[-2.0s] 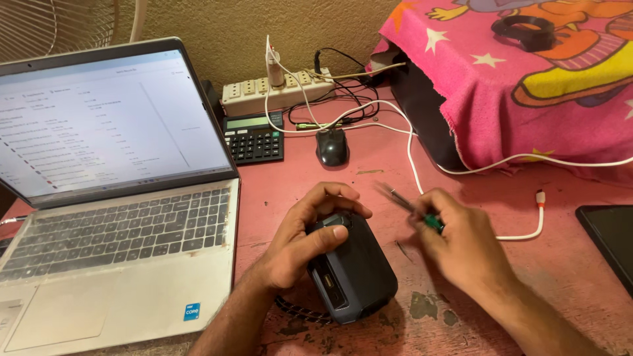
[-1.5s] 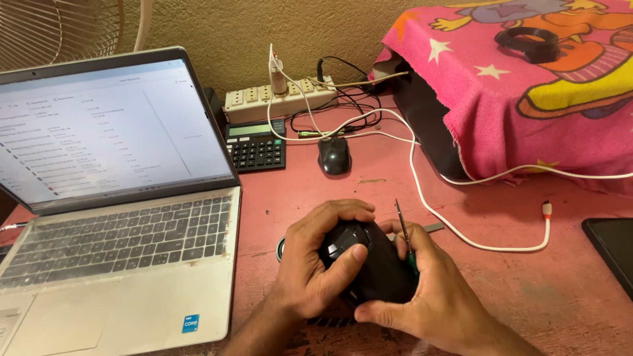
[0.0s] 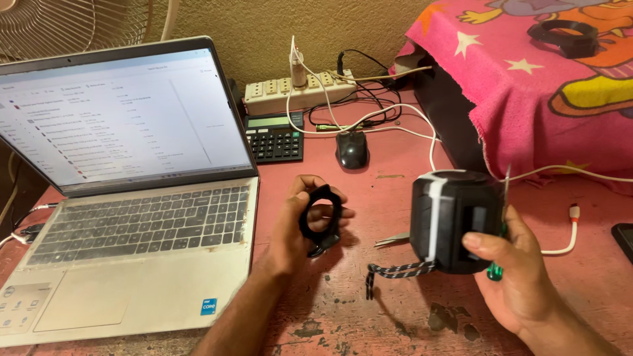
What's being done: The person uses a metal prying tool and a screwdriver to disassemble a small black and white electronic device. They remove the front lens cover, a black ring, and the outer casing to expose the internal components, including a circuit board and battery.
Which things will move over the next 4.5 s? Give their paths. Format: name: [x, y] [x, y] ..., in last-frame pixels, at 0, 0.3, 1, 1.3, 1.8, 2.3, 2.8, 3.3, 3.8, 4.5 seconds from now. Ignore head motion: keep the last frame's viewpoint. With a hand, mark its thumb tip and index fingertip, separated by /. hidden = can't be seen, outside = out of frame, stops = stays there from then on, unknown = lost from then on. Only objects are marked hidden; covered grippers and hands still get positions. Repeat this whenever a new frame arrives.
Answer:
black and white portable speaker: [455, 222] [430, 235] [384, 239] [382, 256] [403, 233] [385, 225] [374, 225] [378, 228] [380, 230] [357, 206]
green-handled screwdriver: [500, 237] [481, 233] [453, 256] [465, 251] [456, 261] [493, 228] [451, 260] [429, 260] [455, 273] [468, 262]
black octagonal ring: [321, 217] [324, 208] [318, 200] stops
black outer casing cover: hidden hidden hidden hidden [401, 229] [389, 216] [378, 217] [386, 221] [387, 223] [369, 200]
left hand: [309, 194]/[327, 191] [337, 206]/[327, 163] [398, 288]/[366, 200] [381, 256]/[369, 204] [391, 308]/[370, 177] [391, 278]/[357, 189] [378, 275]/[346, 187] [377, 283]/[352, 189] [385, 282]/[349, 189] [367, 247]/[328, 170]
right hand: [474, 237]/[469, 201] [437, 265]/[460, 227] [409, 280]/[426, 235] [421, 266]/[448, 251] [443, 229]/[432, 235] [484, 234]/[470, 226] [456, 276]/[433, 237] [450, 283]/[437, 251] [441, 268]/[430, 241] [447, 256]/[440, 229]

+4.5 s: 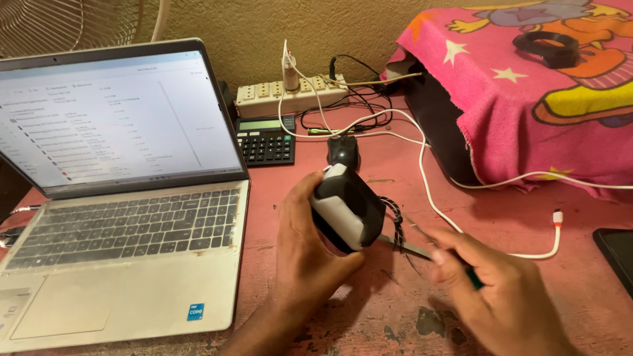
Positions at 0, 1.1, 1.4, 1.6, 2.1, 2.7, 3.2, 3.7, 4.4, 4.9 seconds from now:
black and white portable speaker: [347, 209] [374, 216] [368, 216] [370, 215] [408, 230] [397, 267] [389, 260] [378, 264] [374, 266] [374, 256]
green-handled screwdriver: [456, 263] [385, 235] [379, 246] [444, 248] [464, 242] [452, 251] [442, 259] [439, 257] [446, 257] [454, 245]
black outer casing cover: [359, 203] [386, 207] [381, 205] [384, 208] [434, 235] [427, 270] [428, 264] [414, 268] [411, 268] [419, 252]
left hand: [357, 249]/[318, 173] [389, 258]/[347, 187] [386, 254]/[339, 186] [383, 264]/[347, 188] [398, 281]/[414, 236] [363, 289]/[365, 190] [394, 345]/[347, 173] [383, 333]/[373, 204] [373, 327]/[366, 208] [381, 311]/[366, 202]
right hand: [435, 258]/[429, 231] [391, 253]/[377, 250] [388, 257]/[379, 255] [412, 242]/[420, 227] [418, 260]/[429, 193] [412, 298]/[423, 220] [401, 336]/[412, 209] [390, 331]/[406, 220] [408, 323]/[413, 239] [423, 299]/[428, 226]

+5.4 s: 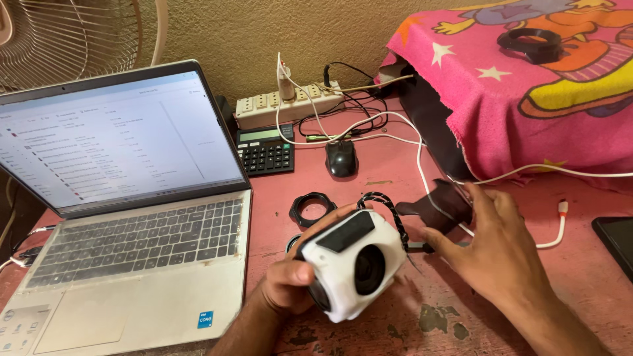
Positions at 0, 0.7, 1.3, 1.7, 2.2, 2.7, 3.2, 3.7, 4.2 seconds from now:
black and white portable speaker: [352, 263] [361, 295] [392, 276] [385, 295] [385, 295] [384, 289] [384, 291] [384, 291] [371, 279]
green-handled screwdriver: [459, 184] [455, 254] [419, 231] [435, 254] [438, 226] [443, 223] [442, 226] [440, 225] [446, 222]
black outer casing cover: [439, 208] [417, 214] stops
left hand: [310, 269]/[365, 209] [313, 269]/[379, 226] [345, 227]/[373, 234] [369, 260]/[371, 214] [353, 250]/[365, 208] [365, 281]/[367, 230] [366, 285]/[368, 226] [372, 281]/[366, 215] [355, 266]/[369, 218]
right hand: [426, 235]/[469, 181] [437, 254]/[427, 224] [411, 319]/[403, 238] [438, 239]/[423, 223] [436, 241]/[430, 222] [453, 225]/[441, 214] [452, 222]/[438, 218] [450, 222]/[438, 216] [452, 223]/[442, 211]

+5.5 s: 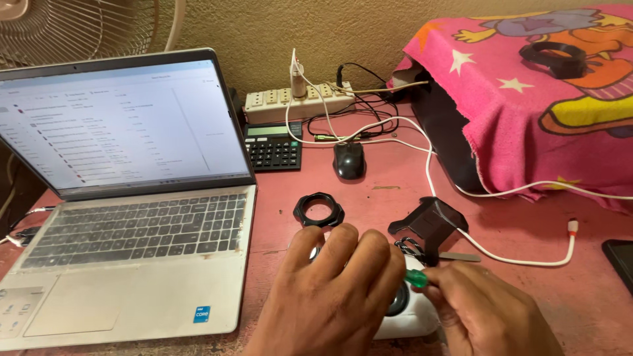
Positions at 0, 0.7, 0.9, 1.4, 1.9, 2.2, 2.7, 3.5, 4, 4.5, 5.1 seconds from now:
black and white portable speaker: [408, 307] [408, 307] [408, 307] [408, 307] [408, 307] [408, 307] [408, 307] [372, 279] [391, 285] [397, 291] [400, 287]
green-handled screwdriver: [415, 279] [277, 317] [385, 333] [408, 322] [403, 308] [409, 314] [436, 318] [481, 261] [485, 243] [456, 264] [458, 255]
left hand: [382, 292]/[380, 261] [276, 320]/[261, 296] [392, 343]/[383, 320] [412, 337]/[394, 315] [402, 316]/[376, 305] [405, 320]/[381, 306] [432, 307]/[401, 284] [381, 316]/[338, 242] [381, 329]/[352, 260] [393, 342]/[370, 247] [394, 340]/[368, 245]
right hand: [441, 299]/[441, 283] [484, 289]/[468, 287] [499, 298]/[483, 290] [452, 309]/[471, 284] [460, 305]/[451, 298] [450, 308]/[444, 303] [440, 323]/[438, 312] [469, 262]/[497, 212] [473, 248]/[504, 230] [442, 268]/[475, 261] [452, 261]/[470, 246]

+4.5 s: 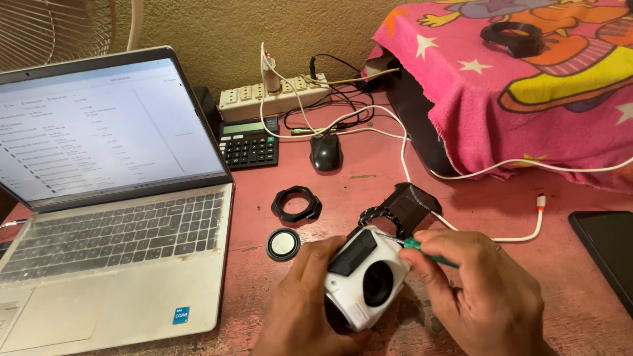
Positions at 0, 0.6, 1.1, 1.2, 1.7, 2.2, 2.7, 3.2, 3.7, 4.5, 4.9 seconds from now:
black and white portable speaker: [366, 279] [371, 275] [372, 273] [373, 272] [368, 271] [360, 266] [357, 265] [359, 262] [358, 262] [356, 256] [360, 257]
green-handled screwdriver: [420, 248] [423, 239] [430, 239] [424, 239] [422, 233] [406, 228] [407, 229] [405, 225] [411, 226] [387, 278] [383, 286]
left hand: [368, 329]/[342, 237] [371, 326]/[342, 235] [370, 327]/[340, 237] [368, 330]/[341, 236] [376, 317]/[337, 233] [374, 305]/[332, 232] [368, 309]/[327, 229] [368, 308]/[327, 229] [371, 303]/[327, 228] [369, 301]/[323, 225] [372, 318]/[327, 232]
right hand: [408, 252]/[437, 244] [417, 246]/[433, 229] [429, 256]/[423, 238] [421, 256]/[427, 222] [412, 236]/[418, 203] [414, 244]/[405, 217] [411, 251]/[393, 217] [420, 244]/[411, 216] [409, 246]/[400, 222] [405, 293]/[393, 266] [384, 305]/[393, 275]

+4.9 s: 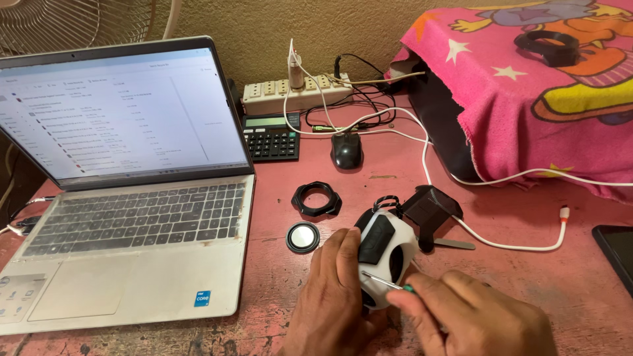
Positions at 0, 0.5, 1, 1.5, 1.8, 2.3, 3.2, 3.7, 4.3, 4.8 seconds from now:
green-handled screwdriver: [405, 288] [413, 289] [400, 282] [387, 283] [394, 285] [456, 282] [406, 289] [397, 292] [393, 293] [391, 287]
left hand: [393, 318]/[352, 230] [393, 308]/[350, 228] [392, 305]/[351, 228] [394, 307]/[349, 231] [394, 305]/[348, 229] [382, 314]/[348, 228] stops
right hand: [406, 307]/[416, 278] [408, 292]/[418, 273] [406, 297]/[415, 269] [409, 305]/[402, 281] [415, 300]/[400, 274] [444, 284]/[468, 268] [407, 294]/[420, 281] [407, 304]/[410, 282] [392, 305]/[407, 276] [385, 302]/[403, 273]

